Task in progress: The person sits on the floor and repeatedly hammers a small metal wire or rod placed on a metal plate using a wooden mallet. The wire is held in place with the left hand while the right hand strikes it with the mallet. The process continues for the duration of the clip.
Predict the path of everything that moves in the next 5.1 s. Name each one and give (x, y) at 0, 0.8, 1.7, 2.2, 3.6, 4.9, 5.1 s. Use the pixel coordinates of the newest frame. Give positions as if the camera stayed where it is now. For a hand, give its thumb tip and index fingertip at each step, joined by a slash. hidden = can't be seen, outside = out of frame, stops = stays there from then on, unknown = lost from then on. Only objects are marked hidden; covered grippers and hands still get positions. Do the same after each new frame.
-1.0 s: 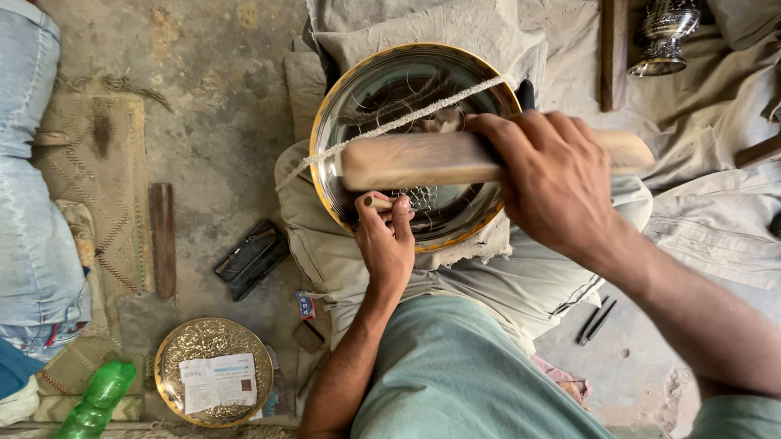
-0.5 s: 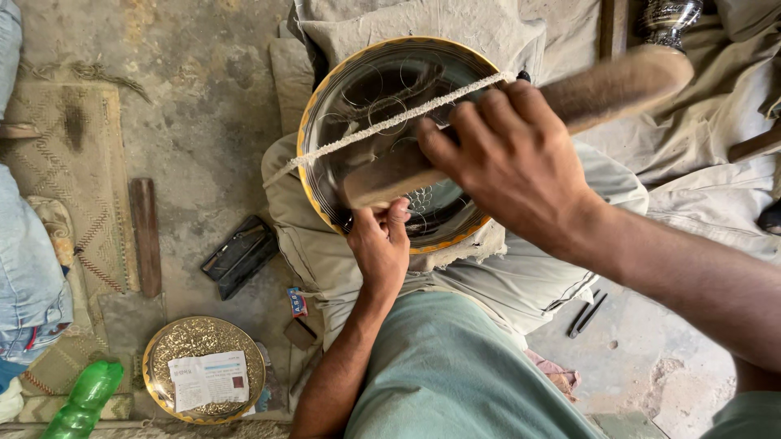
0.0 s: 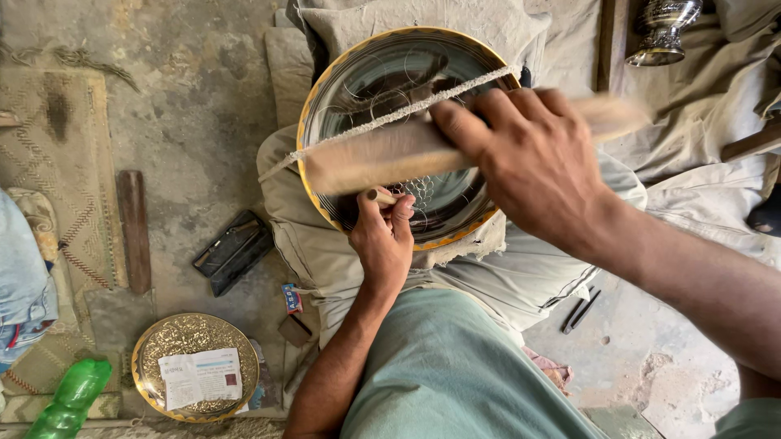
wooden mallet stick: (476, 141) (508, 136) (576, 151) (550, 146) (576, 201) (572, 190) (541, 193)
small engraving chisel: (384, 199) (399, 191) (398, 187) (294, 193) (451, 134) (457, 155) (454, 156)
left hand: (410, 197)/(393, 197) (423, 195)/(404, 195) (404, 193)/(394, 190) (322, 201)/(309, 195) (450, 175)/(453, 132) (447, 177)/(467, 145) (443, 176)/(463, 148)
right hand: (471, 141)/(440, 112) (505, 132)/(483, 105) (560, 158)/(546, 127) (517, 178)/(549, 157) (531, 222)/(572, 192) (525, 230)/(554, 203) (525, 229)/(550, 196)

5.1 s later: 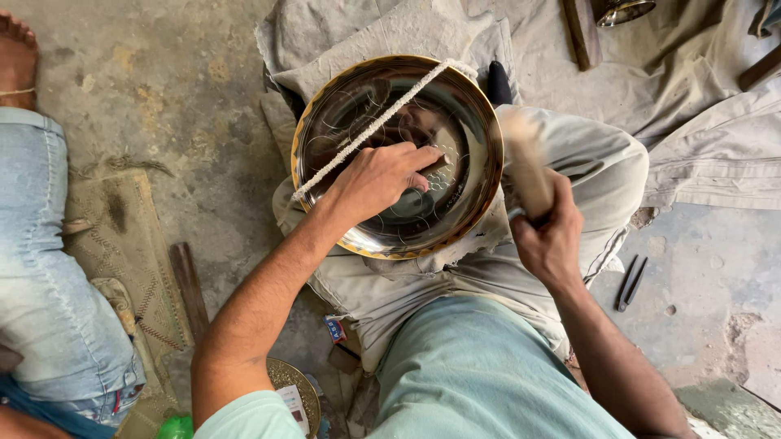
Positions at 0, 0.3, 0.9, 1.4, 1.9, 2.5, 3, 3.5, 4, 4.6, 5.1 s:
wooden mallet stick: (530, 174) (515, 171) (533, 164) (540, 157) (501, 142) (477, 144) (503, 133) (539, 190) (525, 239) (552, 207) (533, 180)
small engraving chisel: (433, 162) (427, 162) (422, 163) (362, 190) (372, 198) (380, 197) (399, 180) (436, 181) (447, 192) (423, 176) (433, 178)
left hand: (429, 183)/(440, 152) (427, 185)/(431, 155) (422, 187)/(423, 159) (383, 180)/(370, 184) (398, 194)/(385, 199) (404, 193)/(390, 196) (418, 188)/(401, 181) (433, 195)/(438, 176) (433, 207)/(442, 200) (428, 194)/(426, 160) (428, 194)/(435, 172)
right hand: (525, 213)/(539, 175) (528, 214)/(534, 167) (529, 209)/(540, 179) (547, 193)/(558, 149) (499, 141)/(480, 106) (461, 143)/(423, 111) (531, 149)/(498, 94) (541, 204)/(542, 158) (538, 252)/(543, 207) (557, 227)/(573, 180) (535, 217)/(551, 158)

